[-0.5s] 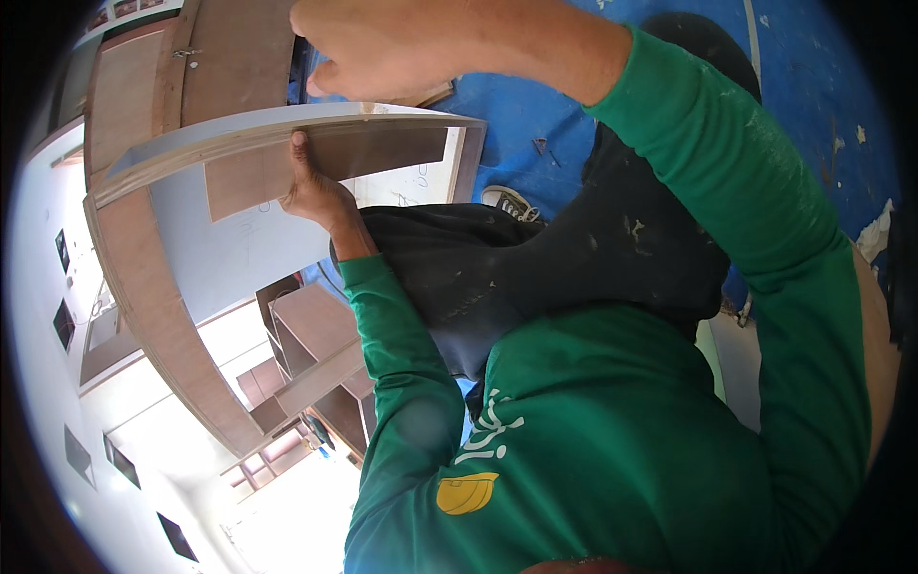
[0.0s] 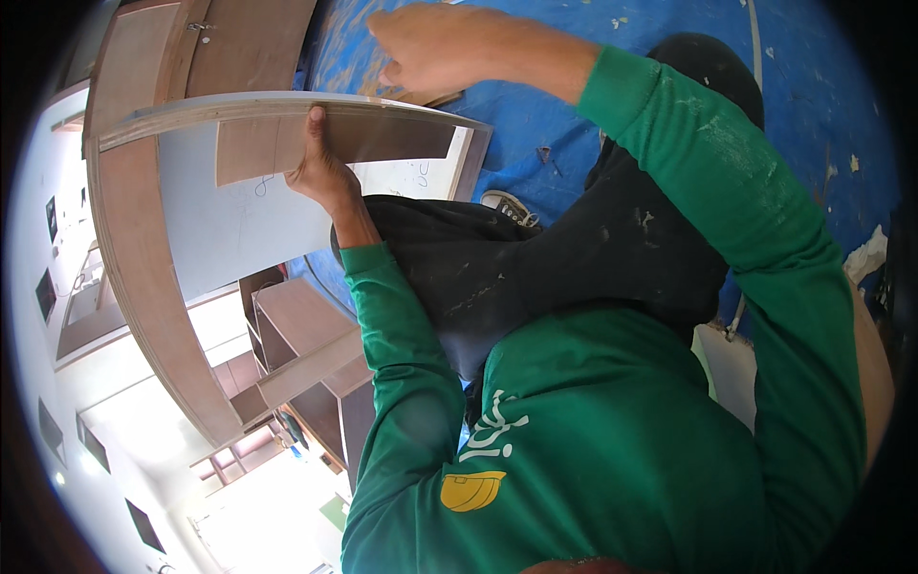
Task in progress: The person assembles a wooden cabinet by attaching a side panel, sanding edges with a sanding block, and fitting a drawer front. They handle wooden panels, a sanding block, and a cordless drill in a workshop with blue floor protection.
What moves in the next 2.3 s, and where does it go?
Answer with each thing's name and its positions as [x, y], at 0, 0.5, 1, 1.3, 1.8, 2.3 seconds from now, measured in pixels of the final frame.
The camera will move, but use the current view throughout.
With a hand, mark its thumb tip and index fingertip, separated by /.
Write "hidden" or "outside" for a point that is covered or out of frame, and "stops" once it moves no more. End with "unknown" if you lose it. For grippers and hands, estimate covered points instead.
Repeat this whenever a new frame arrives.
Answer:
narrow brown plywood panel: [336, 139] [339, 139] [339, 138] [338, 136] [335, 139] [343, 160]
left hand: [317, 110]/[300, 112] [310, 119]/[291, 110] [311, 123]/[296, 108] [312, 119]/[292, 108] [307, 125]/[289, 114] [252, 215]/[255, 189]
right hand: [397, 71]/[404, 55] [388, 67]/[398, 54] [379, 70]/[387, 58] [376, 71]/[382, 49] [380, 79]/[385, 42] [464, 144]/[431, 96]

